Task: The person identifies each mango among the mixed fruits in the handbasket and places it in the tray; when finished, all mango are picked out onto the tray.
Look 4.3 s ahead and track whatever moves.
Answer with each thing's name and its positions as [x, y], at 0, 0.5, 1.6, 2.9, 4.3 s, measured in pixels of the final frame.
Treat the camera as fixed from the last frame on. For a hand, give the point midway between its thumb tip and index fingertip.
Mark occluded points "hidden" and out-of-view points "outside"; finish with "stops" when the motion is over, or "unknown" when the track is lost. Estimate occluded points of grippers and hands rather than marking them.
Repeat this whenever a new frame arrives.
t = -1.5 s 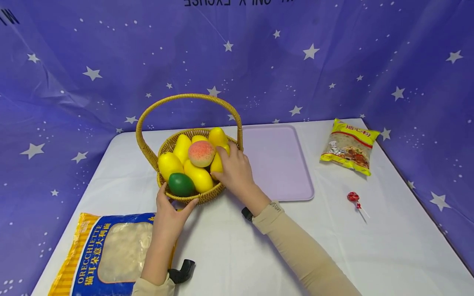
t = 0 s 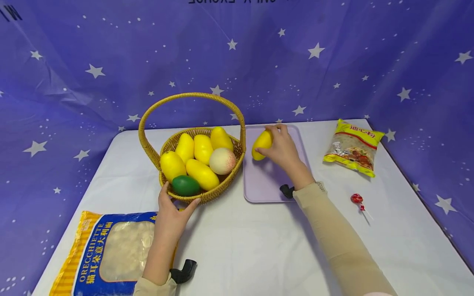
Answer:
yellow mango: [262, 145] [255, 142] [251, 138] [255, 139] [255, 139]
right hand: [260, 138] [253, 134] [252, 139] [253, 133] [214, 133]

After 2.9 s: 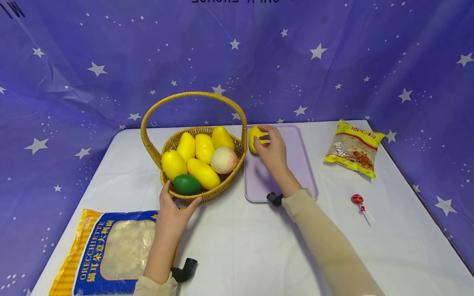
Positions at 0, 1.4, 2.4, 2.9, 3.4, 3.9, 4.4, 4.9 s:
yellow mango: [222, 138] [216, 138] [210, 136] [256, 130] [285, 135] [277, 136] stops
right hand: [255, 133] [216, 133] [209, 127] [264, 119] [293, 123] [284, 124] stops

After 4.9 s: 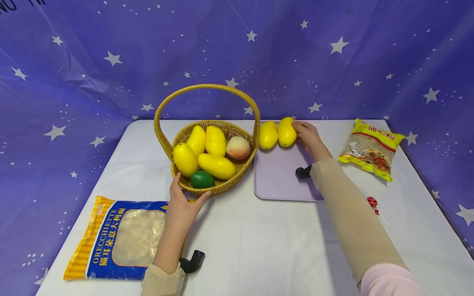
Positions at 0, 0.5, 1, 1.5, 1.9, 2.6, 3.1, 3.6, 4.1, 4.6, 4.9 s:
yellow mango: [217, 166] [217, 166] [217, 166] [217, 166] [215, 166] [214, 164] [211, 159] [228, 146] [274, 125] [309, 121] [317, 125]
right hand: [293, 121] [293, 121] [290, 115] [245, 142] [216, 163] [213, 165] [210, 158] [229, 146] [278, 126] [314, 119] [321, 120]

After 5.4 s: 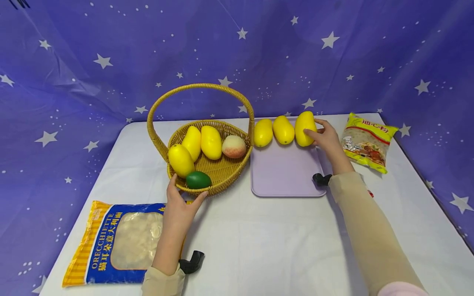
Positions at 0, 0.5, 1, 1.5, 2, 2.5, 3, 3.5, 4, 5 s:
yellow mango: [181, 161] [181, 161] [181, 161] [181, 161] [181, 161] [181, 161] [181, 161] [179, 159] [180, 157] [209, 139]
right hand: [310, 123] [305, 124] [307, 126] [316, 123] [268, 145] [217, 156] [186, 155] [181, 156] [181, 155] [213, 135]

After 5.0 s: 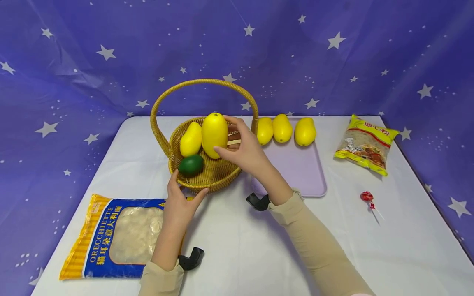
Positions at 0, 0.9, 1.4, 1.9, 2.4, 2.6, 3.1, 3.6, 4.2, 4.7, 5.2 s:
yellow mango: [215, 136] [265, 161] [262, 165] [261, 163] [265, 160] stops
yellow mango: [213, 139] [213, 139] [213, 139] [213, 139] [213, 139] [213, 139] [213, 139] [211, 140] [209, 140] [209, 137] [217, 125]
right hand: [218, 132] [268, 153] [264, 156] [264, 153] [262, 146] [252, 141] [213, 131] [207, 133] [206, 137] [207, 133] [215, 122]

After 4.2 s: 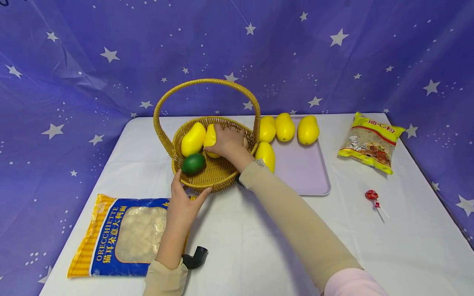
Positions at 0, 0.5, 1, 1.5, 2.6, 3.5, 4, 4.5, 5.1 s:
yellow mango: [212, 140] [212, 137] [219, 125] [228, 131] [290, 157] stops
right hand: [208, 137] [210, 133] [217, 122] [226, 129] [289, 153] [285, 155] [287, 154] [285, 150] [246, 137]

